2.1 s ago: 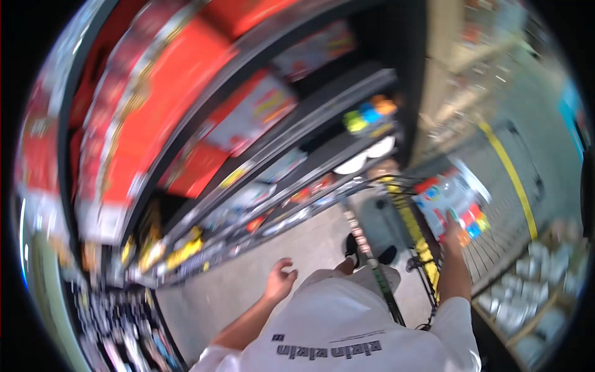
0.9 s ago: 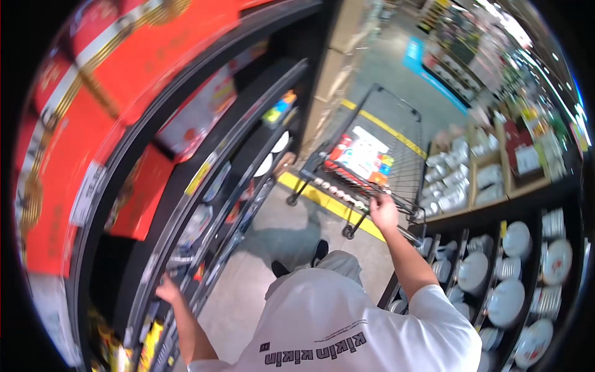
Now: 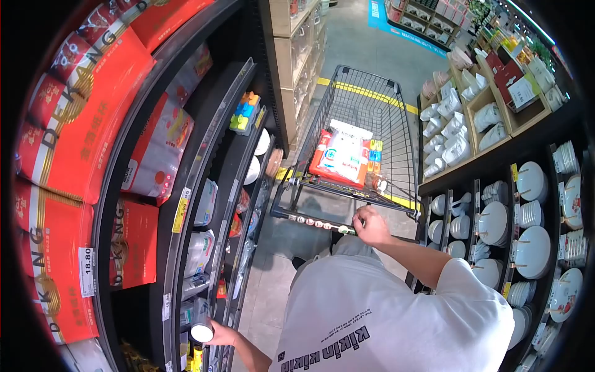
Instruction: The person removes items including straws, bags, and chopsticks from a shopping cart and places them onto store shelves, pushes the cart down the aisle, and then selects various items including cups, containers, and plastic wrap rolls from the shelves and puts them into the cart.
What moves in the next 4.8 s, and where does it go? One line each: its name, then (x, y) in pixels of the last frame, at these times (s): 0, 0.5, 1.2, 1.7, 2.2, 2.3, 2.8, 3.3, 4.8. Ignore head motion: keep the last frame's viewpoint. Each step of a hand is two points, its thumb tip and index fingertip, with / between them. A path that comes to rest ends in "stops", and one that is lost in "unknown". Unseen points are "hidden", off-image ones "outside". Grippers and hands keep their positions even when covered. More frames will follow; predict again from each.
black wire shopping cart: (358, 149) (352, 155) (352, 155) (352, 155) (352, 155) (351, 154) (344, 163) (342, 170) (365, 161)
tall sleeve of cups: (201, 321) (267, 268) (375, 161) (369, 173) stops
small clear pack of plastic cups: (186, 313) (186, 313) (186, 313) (186, 313) (188, 319) (189, 320) (192, 324) (187, 336) (397, 172)
left hand: (207, 319)/(199, 331) (272, 282)/(235, 270) (307, 264)/(293, 257) (295, 325)/(282, 328) (190, 326)/(189, 327) (186, 324)/(184, 326) (188, 327)/(188, 327) (204, 345)/(197, 340) (324, 238)/(322, 232)
right hand: (355, 219)/(357, 218) (329, 251)/(324, 216) (362, 169)/(374, 171) (364, 182)/(370, 178) (345, 219)/(351, 212) (343, 229)/(351, 228) (337, 250)/(344, 253) (335, 257)/(341, 259) (386, 189)/(388, 188)

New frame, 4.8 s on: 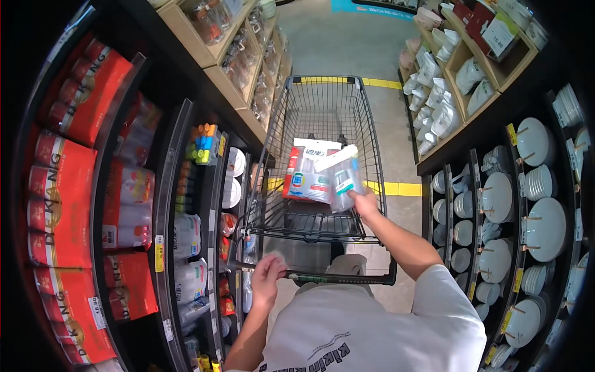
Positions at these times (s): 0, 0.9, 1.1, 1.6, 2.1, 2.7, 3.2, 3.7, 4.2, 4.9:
black wire shopping cart: (321, 167) (308, 177) (318, 178) (314, 169) (314, 162) (315, 157) (314, 154) (316, 158) (318, 157) (309, 166)
small clear pack of plastic cups: (342, 179) (358, 153) stops
left hand: (273, 263)/(274, 256) (265, 283)/(257, 270) (273, 280)/(267, 263) (279, 275)/(270, 260) (276, 266)/(270, 245) (276, 257)/(273, 234) stops
right hand: (348, 193)/(354, 190) (328, 237)/(334, 227) (332, 248)/(334, 236) (332, 241)/(334, 231) (334, 226)/(335, 217) (337, 214)/(338, 205) (337, 215)/(337, 207) (335, 215)/(336, 206) (338, 215)/(337, 207) (338, 211)/(340, 204)

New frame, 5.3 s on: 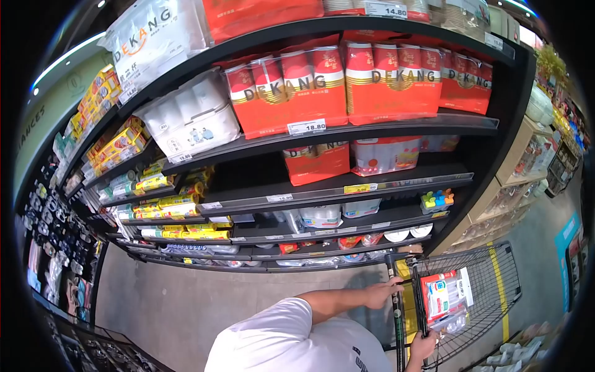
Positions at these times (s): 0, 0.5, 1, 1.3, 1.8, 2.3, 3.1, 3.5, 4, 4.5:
black wire shopping cart: (451, 299) (428, 293) (399, 302) (383, 309) (368, 316) (365, 347) (363, 364) (347, 345) (287, 315) (245, 316)
large white pack of paper cups: (189, 118) (189, 118) (190, 121) (190, 122) (199, 140) (321, 244) (360, 325) (354, 341) stops
left hand: (381, 299)/(401, 289) (329, 277)/(350, 268) (165, 144)/(151, 133) (162, 139)/(160, 126) (168, 151)/(155, 138) (248, 234)/(254, 205) (347, 320)/(354, 306) (277, 324)/(285, 322) (229, 321)/(252, 319) (201, 306)/(218, 308)
right hand: (421, 333)/(428, 333) (392, 338)/(407, 336) (361, 341)/(375, 350) (343, 349)/(361, 349) (314, 352)/(336, 356) (295, 357)/(311, 364) (290, 362)/(302, 367) (286, 358)/(299, 363) (240, 365)/(256, 367) (208, 360)/(221, 361)

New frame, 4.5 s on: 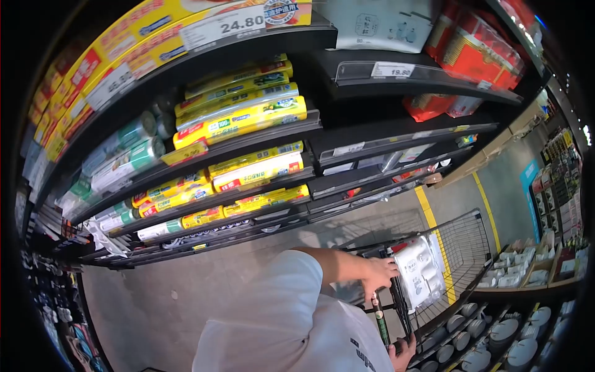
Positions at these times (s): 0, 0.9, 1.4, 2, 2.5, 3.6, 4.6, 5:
black wire shopping cart: (426, 272) (389, 314) (336, 310) (317, 320) (324, 325) (348, 339) (327, 327) (305, 324)
yellow roll of food bags: (242, 121) (242, 121) (242, 121) (248, 119) (252, 117) (314, 283) (312, 270) (312, 270)
left hand: (365, 299)/(382, 287) (301, 340)/(320, 324) (221, 262)/(228, 247) (176, 142)/(186, 132) (187, 146)/(187, 129) (301, 306)/(300, 313) (247, 331)/(255, 325) (147, 216)/(145, 206)
right hand: (391, 347)/(402, 338) outside outside outside outside outside outside outside

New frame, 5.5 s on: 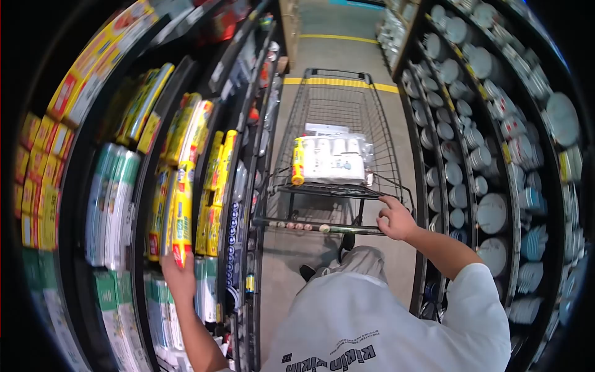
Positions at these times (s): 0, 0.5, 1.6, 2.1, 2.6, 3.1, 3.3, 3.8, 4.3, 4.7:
black wire shopping cart: (337, 153) (355, 150) (318, 172) (307, 203) (328, 243) (332, 264) (320, 264) (273, 254) (314, 188) (327, 179)
yellow plastic wrap roll with red end: (183, 214) (348, 184) (329, 219) stops
green and white roll marked 120: (165, 312) (165, 312) (165, 312) (165, 312) (165, 312) (175, 309) (173, 311) (243, 288) (345, 228) (336, 194)
left hand: (190, 253)/(180, 250) (329, 194)/(324, 182) (202, 278)/(213, 269) (282, 323)/(278, 315) (243, 356)/(234, 348) (157, 320)/(142, 316) (159, 324)/(146, 321) (240, 318)/(214, 307) (299, 288)/(290, 266) (270, 287)/(265, 276)
right hand: (380, 221)/(383, 218) (379, 230)/(382, 221) (426, 177)/(416, 177) (343, 261)/(349, 243) (347, 280)/(360, 274) (359, 288)/(371, 285) (360, 289)/(371, 287) (349, 281)/(356, 270) (338, 224)/(337, 225) (354, 215)/(351, 201)

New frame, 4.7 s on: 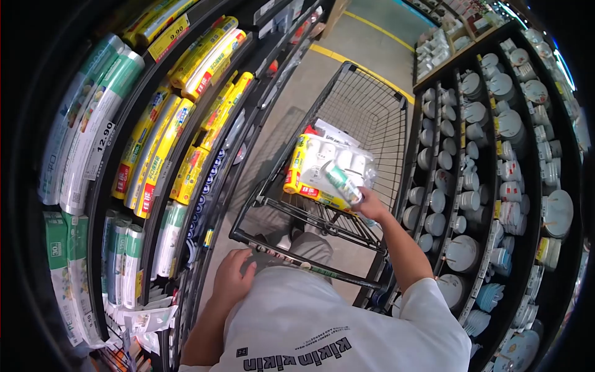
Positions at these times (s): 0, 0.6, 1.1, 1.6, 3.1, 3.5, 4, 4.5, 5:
black wire shopping cart: (337, 163) (336, 163) (339, 176) (342, 181) (337, 168) (333, 177) (335, 174) (346, 166) (346, 166)
green and white roll marked 120: (341, 182) (330, 207) (330, 207) (330, 207) (330, 207) (330, 207) (330, 207) (330, 207) hidden
long green and white roll: (100, 128) (100, 128) (73, 112) (323, 222) (373, 192) stops
green and white roll marked 200: (171, 239) (171, 239) (171, 239) (171, 239) (171, 234) (173, 236) (171, 237) (249, 235) (364, 224)
left hand: (254, 266)/(251, 253) (68, 217)/(50, 200) (62, 174)/(42, 151) (306, 243)/(315, 220) (166, 260)/(157, 257) (152, 257)/(150, 259) (167, 266)/(152, 263) (244, 285)/(230, 269) (349, 229)/(358, 211)
right hand: (351, 209)/(352, 194) (347, 225)/(349, 218) (347, 238)/(351, 235) (339, 240)/(346, 212) (364, 246)/(373, 239) (358, 256)/(367, 248) (358, 254)/(367, 246) (340, 257)/(357, 235) (354, 234)/(359, 212)

